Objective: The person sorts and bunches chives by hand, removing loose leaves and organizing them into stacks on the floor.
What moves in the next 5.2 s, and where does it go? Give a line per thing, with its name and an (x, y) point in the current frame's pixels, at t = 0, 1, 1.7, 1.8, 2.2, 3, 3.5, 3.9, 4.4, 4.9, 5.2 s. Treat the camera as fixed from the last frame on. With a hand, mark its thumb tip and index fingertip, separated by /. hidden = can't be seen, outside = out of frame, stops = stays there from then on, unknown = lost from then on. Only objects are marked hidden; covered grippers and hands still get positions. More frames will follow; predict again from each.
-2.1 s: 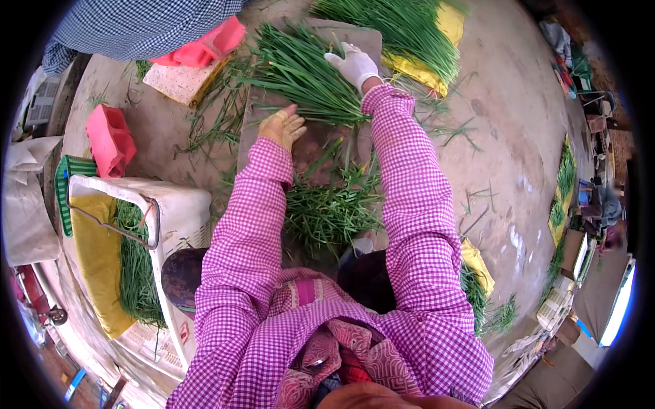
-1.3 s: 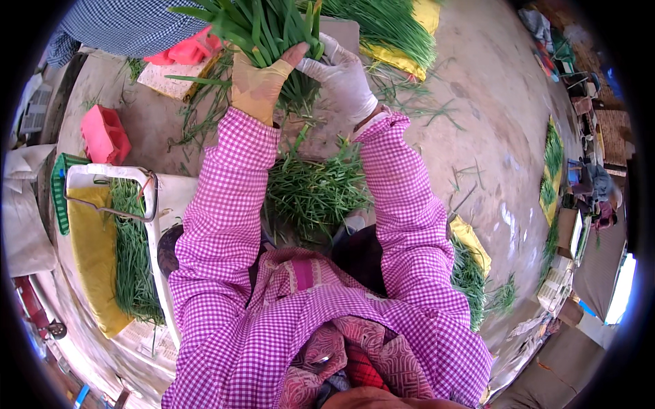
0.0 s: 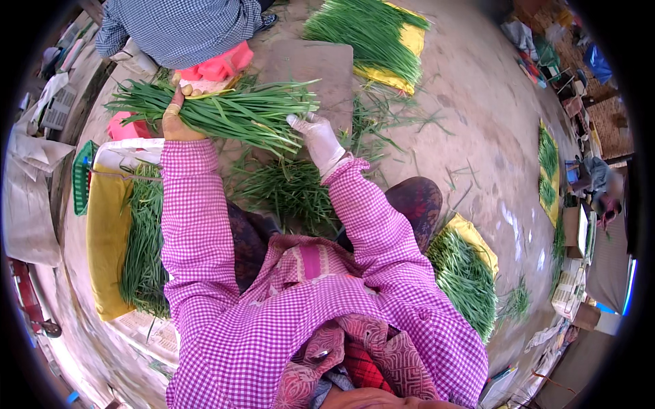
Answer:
bunch of green chives: (220, 110) (200, 110) (186, 108) (191, 108) (198, 117) (198, 117) (192, 119) (201, 123) (208, 122) (212, 125) (205, 118)
left hand: (181, 90)/(186, 89) (157, 114)/(168, 106) (147, 127)/(156, 113) (151, 124)/(160, 112) (150, 117)/(162, 105) (152, 113)/(159, 107) (140, 119)/(147, 118) (154, 110)/(164, 106) (158, 110)/(166, 110) (163, 109)/(170, 107) (159, 110)/(165, 102)
right hand: (291, 117)/(286, 112) (296, 136)/(298, 120) (316, 148)/(327, 135) (299, 139)/(307, 116) (262, 140)/(258, 141) (247, 132)/(252, 119) (307, 168)/(307, 162) (254, 133)/(254, 123) (313, 173)/(311, 170) (271, 125)/(265, 125) (321, 143)/(318, 141)

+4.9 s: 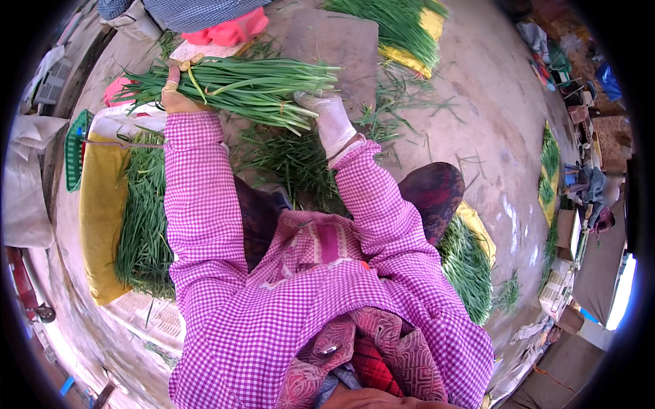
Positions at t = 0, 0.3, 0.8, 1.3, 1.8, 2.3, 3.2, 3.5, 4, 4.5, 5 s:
bunch of green chives: (230, 87) (222, 79) (226, 85) (223, 83) (223, 85) (220, 89) (201, 94) (202, 94) (202, 95) (202, 101) (200, 102)
left hand: (174, 67)/(184, 65) (168, 70)/(177, 60) (172, 72)/(183, 66) (169, 72)/(180, 69) (175, 65)/(188, 64) (172, 67)/(183, 69) (133, 86)/(147, 97) (135, 84)/(147, 98) (137, 84)/(149, 100) (140, 83)/(154, 98) (132, 89)/(147, 104)
right hand: (301, 91)/(292, 91) (345, 116)/(342, 113) (294, 89)/(287, 86) (351, 99)/(351, 90) (361, 104)/(366, 98) (338, 104)/(336, 102) (338, 115)/(335, 112) (307, 118)/(311, 102) (301, 115)/(283, 133) (327, 108)/(321, 101) (325, 130)/(327, 116)

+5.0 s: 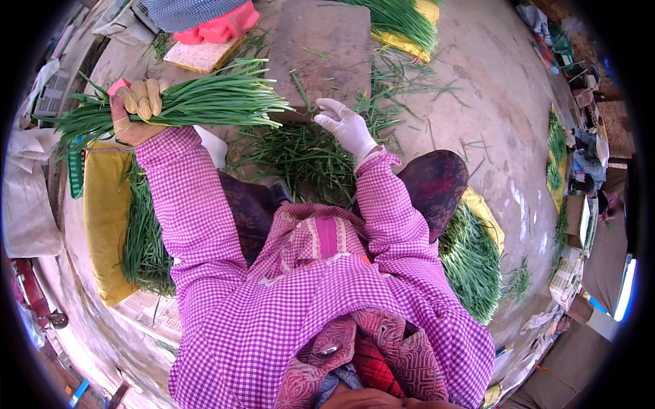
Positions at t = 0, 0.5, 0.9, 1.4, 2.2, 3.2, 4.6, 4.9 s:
bunch of green chives: (182, 104) (184, 107) (181, 108) (185, 101) (181, 103) (182, 111) (198, 119) (195, 111)
left hand: (115, 100)/(131, 112) (122, 98)/(135, 113) (122, 95)/(134, 111) (134, 85)/(148, 99) (116, 96)/(129, 110) (117, 101)/(130, 115) (139, 99)/(150, 116) (156, 90)/(164, 109)
right hand: (317, 120)/(319, 105) (314, 103)/(311, 101) (311, 110)/(305, 110) (265, 132)/(259, 119) (316, 135)/(316, 132) (304, 100)/(295, 96) (295, 101)/(286, 101) (304, 97)/(301, 85)

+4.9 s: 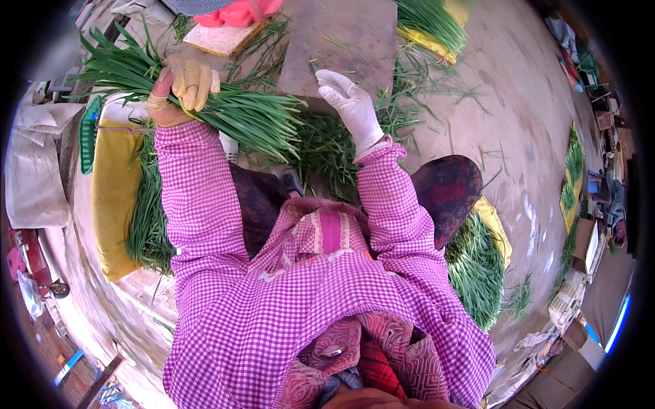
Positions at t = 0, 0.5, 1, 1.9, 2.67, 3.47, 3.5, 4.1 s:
bunch of green chives: (205, 98) (206, 97) (282, 75) (307, 90) (286, 90) (282, 91) (281, 91) (276, 90)
left hand: (165, 75)/(173, 95) (156, 69)/(169, 86) (294, 40)/(294, 52) (317, 157)/(319, 140) (299, 135)/(295, 140) (275, 127)/(291, 133) (277, 127)/(291, 132) (285, 127)/(285, 128)
right hand: (322, 89)/(320, 77) (340, 118)/(344, 117) (281, 134)/(296, 80) (305, 107)/(301, 96) (318, 119)/(314, 127) (305, 124)/(302, 126) (303, 125)/(301, 127) (341, 101)/(332, 106)

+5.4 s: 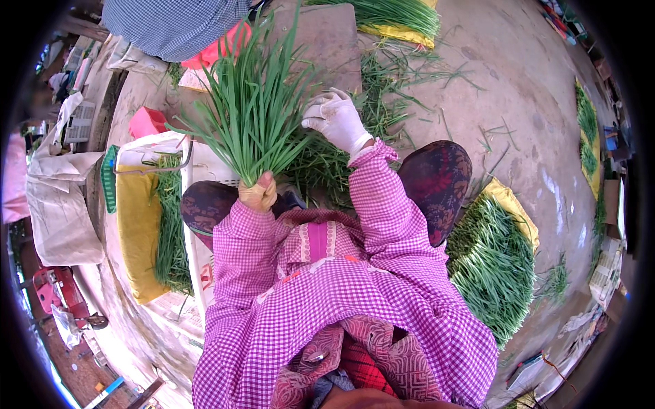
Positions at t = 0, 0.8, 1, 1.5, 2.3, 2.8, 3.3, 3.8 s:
bunch of green chives: (253, 118) (245, 130) (245, 130) (205, 134) (192, 141) (233, 137) (226, 131) (237, 137)
left hand: (264, 171)/(266, 169) (248, 194)/(260, 187) (249, 194)/(259, 185) (211, 195)/(221, 186) (200, 204)/(196, 197) (226, 208)/(220, 183) (220, 204)/(214, 180) (228, 203)/(225, 182)
right hand: (305, 125)/(305, 117) (290, 129)/(296, 119) (289, 129)/(289, 124) (370, 80)/(362, 78) (315, 112)/(313, 120) (383, 83)/(374, 92) (312, 105)/(310, 115) (314, 97)/(314, 75)

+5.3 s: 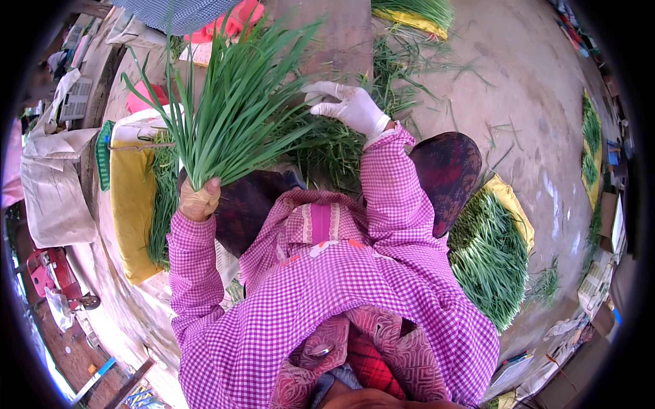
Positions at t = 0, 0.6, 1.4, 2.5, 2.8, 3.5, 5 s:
bunch of green chives: (225, 115) (206, 111) (199, 107) (215, 106) (261, 75) (312, 79) (224, 101)
left hand: (217, 180)/(212, 162) (199, 179)/(195, 167) (192, 171)/(187, 155) (200, 162)/(187, 146) (215, 117)/(209, 98) (271, 130)/(273, 107) (274, 133)/(266, 111)
right hand: (313, 109)/(307, 90) (352, 75)/(351, 71) (361, 70)/(349, 72) (368, 63)/(358, 60) (261, 130)/(246, 117) (305, 93)/(286, 82) (276, 134)/(281, 129)

